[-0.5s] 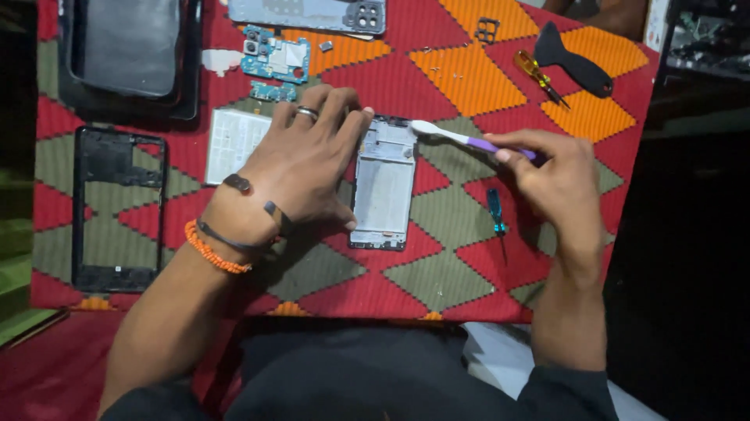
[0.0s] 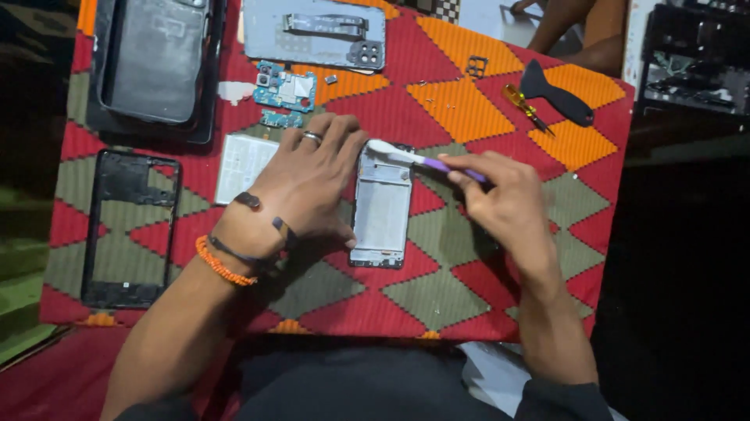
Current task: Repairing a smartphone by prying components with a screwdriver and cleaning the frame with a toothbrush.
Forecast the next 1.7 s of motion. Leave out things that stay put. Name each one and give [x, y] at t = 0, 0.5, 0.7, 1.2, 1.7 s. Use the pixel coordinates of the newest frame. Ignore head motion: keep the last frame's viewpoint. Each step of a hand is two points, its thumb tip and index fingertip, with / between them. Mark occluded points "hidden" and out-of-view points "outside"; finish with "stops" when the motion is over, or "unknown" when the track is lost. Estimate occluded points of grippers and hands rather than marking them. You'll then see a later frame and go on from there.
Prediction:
purple and white toothbrush: [429, 163] [448, 155] [426, 157] [440, 169] [404, 185]
right hand: [462, 177]/[448, 156] [476, 167]/[464, 149] [466, 170]/[451, 152] [477, 180]/[458, 163] [454, 194]/[430, 178]

